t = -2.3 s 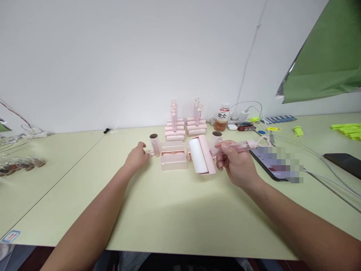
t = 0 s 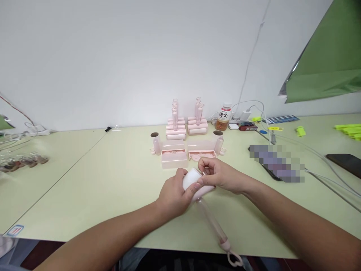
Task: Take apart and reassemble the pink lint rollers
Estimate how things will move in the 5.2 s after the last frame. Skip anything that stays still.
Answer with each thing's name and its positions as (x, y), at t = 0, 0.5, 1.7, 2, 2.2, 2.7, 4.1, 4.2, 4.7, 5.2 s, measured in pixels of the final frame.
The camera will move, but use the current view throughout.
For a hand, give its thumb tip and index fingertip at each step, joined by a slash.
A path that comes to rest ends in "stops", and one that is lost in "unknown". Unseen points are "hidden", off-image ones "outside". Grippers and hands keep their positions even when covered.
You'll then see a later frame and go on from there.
white lint paper roll: (192, 179) (191, 174) (188, 178) (169, 154) (160, 151) (149, 147) (138, 142) (141, 144) (152, 152) (152, 151)
clear pink handle tube: (213, 221) (219, 219) (227, 215) stops
pink heart-shaped handle cap: (232, 255) (243, 253) (250, 240) stops
round pink end cap: hidden hidden (202, 175) (203, 163) (181, 177) (166, 173) hidden hidden (172, 179) (172, 179)
left hand: (199, 182)/(189, 179) (195, 179)/(187, 169) (191, 189)/(193, 173) (176, 161)/(171, 148) (162, 150)/(162, 145) (149, 144)/(154, 145) (140, 139)/(138, 140) (144, 140)/(139, 141) (158, 154)/(151, 149) (172, 181)/(164, 181)
right hand: (199, 181)/(204, 173) (210, 180)/(208, 176) (205, 177)/(194, 171) (201, 157)/(195, 155) (175, 163)/(174, 169) (157, 162)/(162, 169) (168, 179)/(170, 180) (168, 179)/(171, 179) (172, 176)/(175, 178) (185, 185)/(186, 188)

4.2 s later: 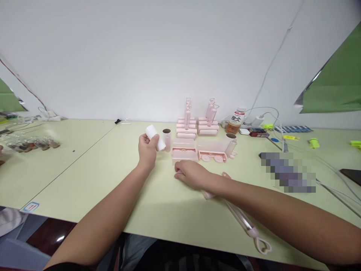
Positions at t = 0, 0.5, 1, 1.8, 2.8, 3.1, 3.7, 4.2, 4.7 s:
white lint paper roll: (155, 138) (164, 147) stops
pink lint roller frame: (210, 195) (210, 195) (212, 193) (214, 191) (199, 188) (189, 172) (180, 155) (187, 175) (188, 170)
clear pink handle tube: (239, 215) (239, 215) (239, 215) (238, 213) (214, 187) (212, 181) (180, 189) (180, 222) (182, 197)
round pink end cap: hidden (180, 176) (181, 176) hidden hidden hidden (180, 169) (179, 188) (181, 174)
round pink end cap: hidden hidden (188, 174) (191, 172) hidden hidden (190, 169) (188, 186) (189, 181)
left hand: (157, 135)/(151, 135) (168, 150)/(161, 145) (181, 178)/(173, 177) (189, 174)/(186, 178) (212, 185)/(212, 183) (200, 167)/(195, 165) (178, 157)/(173, 160) (182, 171)/(180, 174) (181, 168)/(181, 172)
right hand: (176, 175)/(179, 176) (182, 173)/(184, 176) (194, 182)/(195, 186) (218, 199)/(242, 202) (210, 196)/(216, 198) (209, 190)/(220, 194) (180, 198)/(180, 187) (181, 233)/(179, 213) (182, 207)/(181, 192)

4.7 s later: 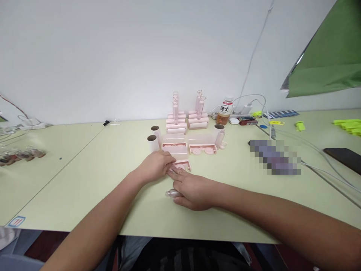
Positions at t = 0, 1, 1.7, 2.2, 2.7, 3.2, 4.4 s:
clear pink handle tube: (173, 193) (176, 192) (186, 169) (184, 172) (190, 166) (147, 149) (147, 154)
pink heart-shaped handle cap: hidden hidden (206, 174) (203, 175) (207, 169) (212, 151) hidden
round pink end cap: (180, 176) (181, 168) hidden hidden hidden (180, 166) (180, 166)
left hand: (172, 165)/(173, 168) (169, 165)/(168, 164) (178, 163)/(174, 165) (187, 176)/(187, 168) (178, 158)/(178, 169) (152, 140)/(146, 144) (149, 162)/(144, 161)
right hand: (175, 203)/(174, 188) (178, 199)/(177, 183) (193, 179)/(194, 178) (195, 176)/(192, 176) (207, 161)/(212, 178) (207, 151)/(205, 155) (156, 156)/(161, 159)

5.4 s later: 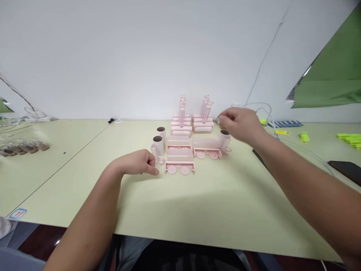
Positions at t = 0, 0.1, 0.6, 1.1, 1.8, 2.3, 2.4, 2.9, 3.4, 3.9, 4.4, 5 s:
pink lint roller frame with handle: hidden hidden (187, 123) (189, 121) (247, 158) (270, 168) (270, 167) (265, 168) (267, 166) (265, 165) stops
translucent pink roller cover: hidden hidden hidden (186, 128) (237, 170) (261, 181) (261, 180) (259, 181) (262, 180) (261, 178) stops
white lint paper roll: (224, 140) (224, 140) (224, 140) (224, 140) (224, 140) (224, 140) (224, 140) (224, 140) (224, 140) (223, 138) (218, 133) hidden
clear pink handle tube: (226, 145) (226, 145) (226, 145) (226, 145) (226, 145) (226, 145) (226, 145) (226, 145) (226, 145) (226, 145) (226, 145) (222, 136)
left hand: (158, 174)/(146, 170) (162, 181)/(151, 176) (178, 200)/(168, 196) (190, 190)/(190, 186) (190, 180)/(189, 175) (219, 172)/(215, 171) (221, 167)/(216, 165) (216, 159)/(213, 156) (215, 142)/(210, 143) (218, 136)/(220, 134) (213, 132)/(219, 129) (223, 137)/(220, 133)
right hand: (219, 121)/(217, 125) (222, 112)/(222, 112) (185, 107)/(190, 104) (188, 103)/(191, 104) (278, 119)/(277, 132) (288, 132)/(293, 135) (289, 132)/(291, 135) (287, 134)/(286, 137) (292, 131)/(289, 137) (288, 131)/(286, 139) (283, 131)/(282, 139) (286, 131)/(281, 138)

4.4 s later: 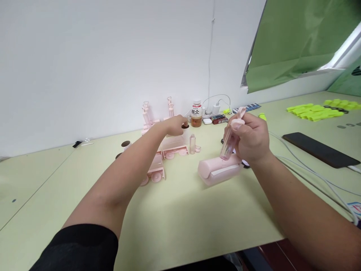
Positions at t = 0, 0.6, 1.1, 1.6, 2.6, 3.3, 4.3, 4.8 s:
pink lint roller frame with handle: (223, 160) (223, 160) (224, 159) (223, 160) (221, 164) (215, 168) (209, 167) (194, 156)
translucent pink roller cover: (221, 175) (220, 175) (221, 175) (220, 174) (217, 183) (207, 186) (201, 184) (181, 171)
clear pink handle tube: (192, 144) (190, 136) hidden hidden (189, 137) stops
left hand: (181, 133)/(188, 128) (191, 136)/(189, 133) (196, 136)/(200, 133) (195, 147)/(195, 146) (173, 178)/(173, 178) (108, 171)/(96, 172) (121, 169)/(112, 157) (188, 173)/(176, 150)
right hand: (230, 124)/(232, 130) (230, 123)/(231, 130) (231, 122)/(233, 130) (232, 122)/(234, 130) (226, 126)/(226, 133) (215, 134)/(217, 137) (212, 135)/(215, 139) (213, 125)/(215, 136)

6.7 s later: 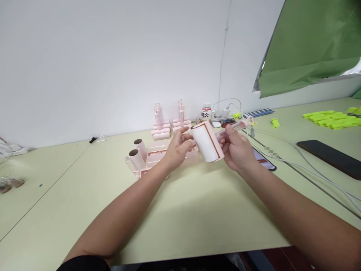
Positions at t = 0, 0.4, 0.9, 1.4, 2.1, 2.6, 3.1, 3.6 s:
pink lint roller frame with handle: (215, 139) (183, 148) (199, 184) (206, 197) (206, 185) (210, 185) (216, 185) (216, 185)
white lint paper roll: (204, 143) (173, 145) (188, 187) (195, 198) (192, 186) (192, 183) (178, 201) (189, 181)
left hand: (194, 141)/(190, 127) (185, 146)/(177, 137) (202, 196)/(197, 177) (207, 208)/(201, 191) (204, 197)/(193, 177) (205, 193)/(196, 175) (178, 219)/(186, 195) (189, 192)/(194, 171)
right hand: (226, 123)/(225, 136) (197, 201)/(196, 196) (199, 190)/(191, 184) (206, 203)/(207, 200) (203, 192)/(202, 187) (203, 163)/(204, 165) (206, 165)/(205, 168) (203, 176)/(190, 174)

